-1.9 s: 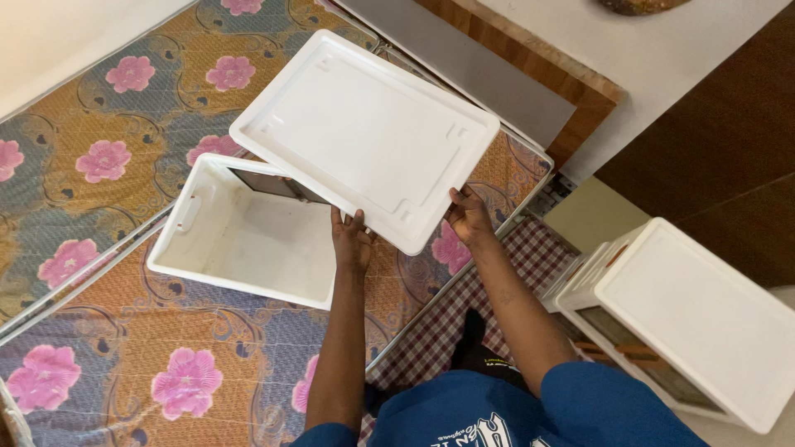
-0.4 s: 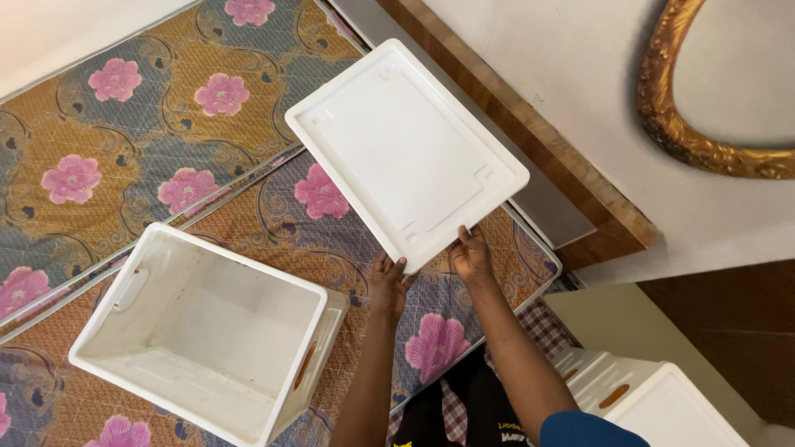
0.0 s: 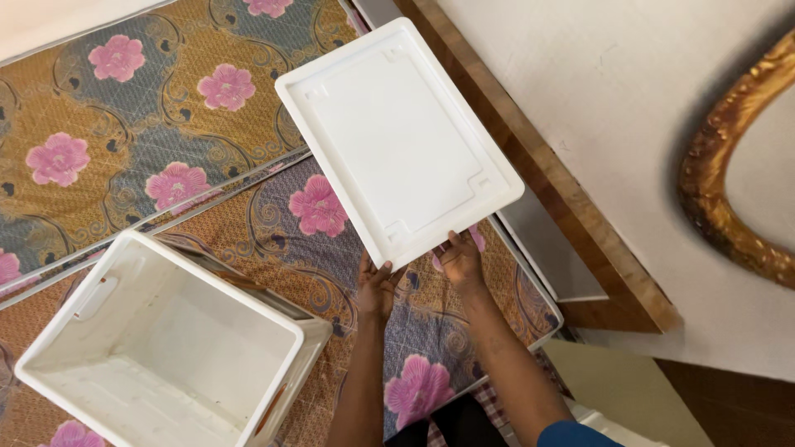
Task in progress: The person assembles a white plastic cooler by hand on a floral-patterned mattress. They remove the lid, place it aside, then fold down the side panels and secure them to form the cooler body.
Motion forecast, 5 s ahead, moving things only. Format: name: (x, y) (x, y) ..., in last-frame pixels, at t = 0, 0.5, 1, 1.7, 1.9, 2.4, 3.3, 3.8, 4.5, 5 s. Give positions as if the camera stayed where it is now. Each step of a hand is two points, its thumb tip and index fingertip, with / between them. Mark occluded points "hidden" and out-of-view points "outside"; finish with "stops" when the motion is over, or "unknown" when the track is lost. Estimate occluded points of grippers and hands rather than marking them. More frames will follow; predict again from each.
white plastic lid: (399, 142) (376, 102) (373, 99) (373, 124) (370, 127) (371, 131) (369, 137) (370, 137) (363, 143) (363, 143)
left hand: (389, 264)/(371, 242) (357, 215)/(341, 198) (352, 203)/(339, 191) (351, 214)/(341, 206) (352, 220)/(343, 217) (356, 225)/(348, 221) (357, 231)/(348, 229) (356, 237)/(348, 233) (343, 235)/(342, 233) (343, 244)/(340, 240)
right hand: (451, 231)/(453, 216) (438, 181)/(438, 173) (425, 175)/(425, 169) (417, 186)/(418, 184) (418, 192)/(418, 193) (427, 198)/(426, 201) (426, 203)/(424, 206) (415, 207)/(421, 208) (385, 248)/(408, 229) (401, 250)/(424, 230)

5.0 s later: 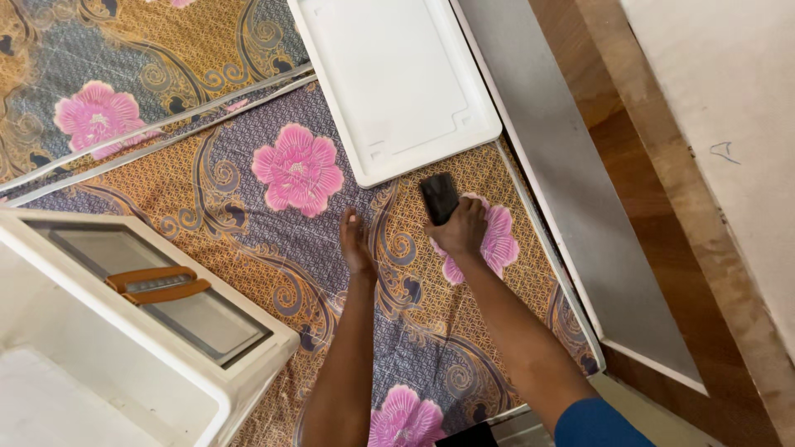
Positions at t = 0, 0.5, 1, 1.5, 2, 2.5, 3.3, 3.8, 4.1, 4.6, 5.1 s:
white plastic lid: (391, 70) (391, 70) (391, 70) (387, 81) (384, 91) (393, 100) stops
black smartphone: (441, 204) (516, 246) (530, 253) stops
white folding cooler body: (118, 348) (118, 348) (118, 348) (118, 348) (118, 348) (118, 348) (118, 348) (118, 348) (132, 332) (144, 318) (154, 292)
white rectangular rim frame: (68, 360) (68, 360) (68, 360) (68, 360) (68, 360) (68, 360) (68, 360) (68, 360) (93, 357) (105, 342) (123, 310)
left hand: (353, 219)/(349, 208) (366, 226)/(362, 216) (376, 219)/(364, 204) (378, 223)/(361, 188) (382, 229)/(363, 192) (377, 265)/(349, 237) (321, 442)/(268, 425) outside outside outside outside
right hand: (430, 227)/(463, 201) (501, 267)/(539, 243) (456, 208)/(465, 179) (438, 207)/(436, 164) (435, 205)/(435, 165) (433, 237)/(434, 201) (367, 351)/(372, 313) (229, 435)/(256, 390) outside/(208, 442) outside/(203, 414) (211, 343)/(201, 310)

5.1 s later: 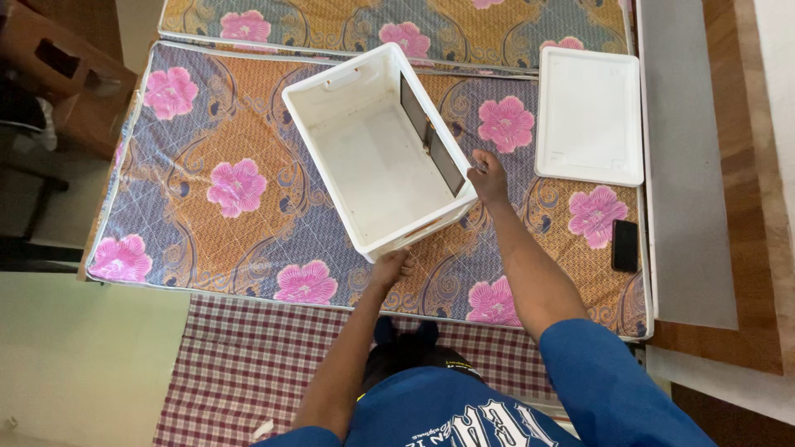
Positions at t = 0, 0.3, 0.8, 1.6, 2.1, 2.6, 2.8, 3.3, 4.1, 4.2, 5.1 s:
white folding cooler body: (380, 155) (379, 154) (374, 158) (351, 150) (341, 163) (339, 160) (342, 163) (348, 162) (360, 171) (359, 172) (353, 166)
white rectangular rim frame: (380, 149) (378, 147) (374, 153) (348, 142) (338, 159) (335, 157) (339, 161) (345, 159) (360, 164) (358, 166) (354, 160)
left hand: (406, 249)/(409, 257) (407, 227)/(416, 235) (412, 225)/(412, 228) (332, 225)/(335, 234) (281, 211)/(286, 217) (328, 245)/(287, 233) (324, 250)/(285, 235) (309, 246)/(279, 219) (274, 215)/(263, 189) (276, 215)/(260, 192) (320, 229)/(331, 217)
right hand: (469, 169)/(475, 151) (459, 171)/(472, 147) (457, 181)/(459, 164) (396, 225)/(401, 216) (340, 244)/(352, 244) (356, 209)/(359, 216) (357, 211)/(370, 204) (351, 209)/(365, 203) (333, 232)/(337, 220) (336, 235)/(338, 222) (393, 242)/(393, 216)

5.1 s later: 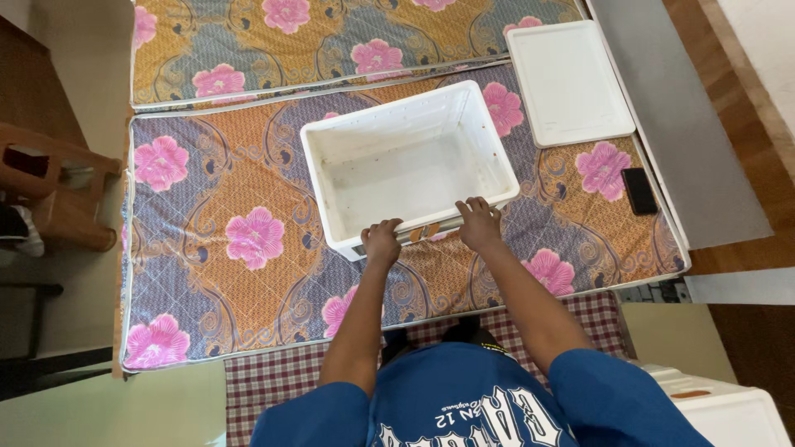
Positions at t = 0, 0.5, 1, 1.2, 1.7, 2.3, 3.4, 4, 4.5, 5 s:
white folding cooler body: (407, 169) (413, 172) (413, 167) (416, 170) (419, 168) (421, 170) (425, 174) (419, 174) (422, 179) (425, 180)
white rectangular rim frame: (409, 163) (413, 167) (413, 162) (416, 165) (419, 163) (422, 164) (424, 168) (419, 168) (422, 172) (425, 172)
left hand: (394, 237)/(400, 223) (389, 241)/(399, 228) (369, 231)/(364, 214) (349, 239)/(340, 225) (344, 234)/(330, 234) (348, 236)/(338, 241) (349, 234)/(349, 242) (340, 235)/(341, 242) (338, 233)/(332, 233) (341, 237)/(332, 228)
right hand: (466, 228)/(458, 204) (458, 220)/(464, 212) (519, 186)/(523, 184) (518, 187)/(522, 186) (517, 193)/(522, 199) (523, 194)/(523, 200) (526, 192)/(522, 197) (520, 188)/(516, 197) (527, 183)/(522, 182) (526, 187)/(524, 186)

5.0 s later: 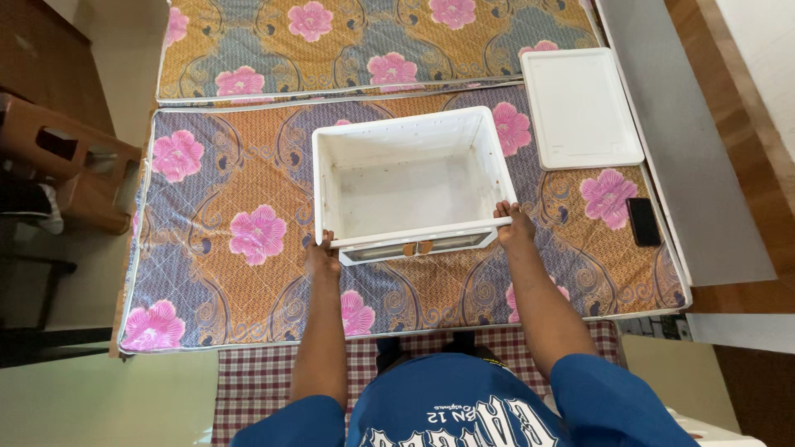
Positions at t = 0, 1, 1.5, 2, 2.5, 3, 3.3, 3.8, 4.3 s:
left hand: (325, 235)/(318, 226) (337, 232)/(320, 234) (347, 233)/(328, 236) (346, 237)/(321, 238) (332, 229)/(330, 229) (338, 228)/(323, 216) (341, 231)/(322, 218) (341, 235)/(324, 219) (317, 227)/(320, 219)
right hand: (514, 200)/(512, 199) (511, 191)/(508, 191) (505, 178)/(505, 180) (508, 181)/(509, 178) (509, 181)/(511, 181) (515, 185)/(513, 188) (513, 189)/(514, 188) (513, 191)/(513, 190) (517, 183)/(514, 184)

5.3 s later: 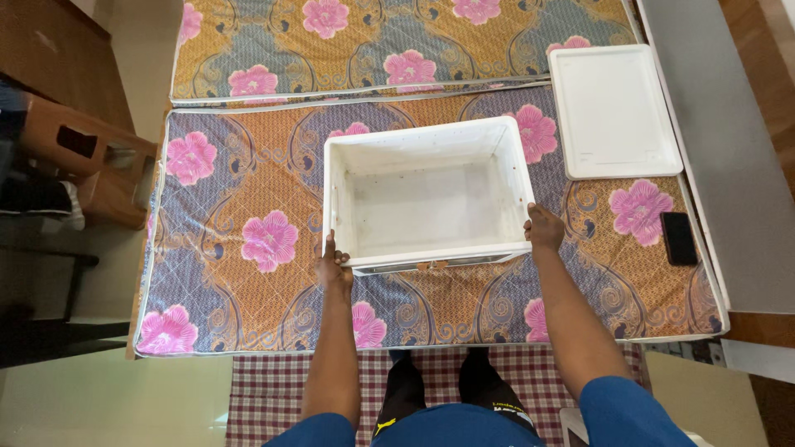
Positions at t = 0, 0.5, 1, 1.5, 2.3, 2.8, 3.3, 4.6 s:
white rectangular rim frame: (427, 190) (426, 188) (425, 190) (421, 195) (418, 185) (414, 187) (424, 192) (534, 183)
left hand: (328, 238)/(327, 233) (327, 236)/(326, 229) (331, 230)/(326, 223) (331, 212)/(323, 204) (330, 207)/(321, 194) (324, 209)/(318, 202) (301, 225)/(308, 201) (416, 197)/(436, 189)
right hand: (529, 205)/(526, 207) (528, 204)/(527, 204) (520, 193)/(523, 201) (508, 169)/(511, 167) (509, 166)/(511, 158) (509, 167)/(511, 164) (540, 187)/(537, 174) (643, 268)/(654, 256)

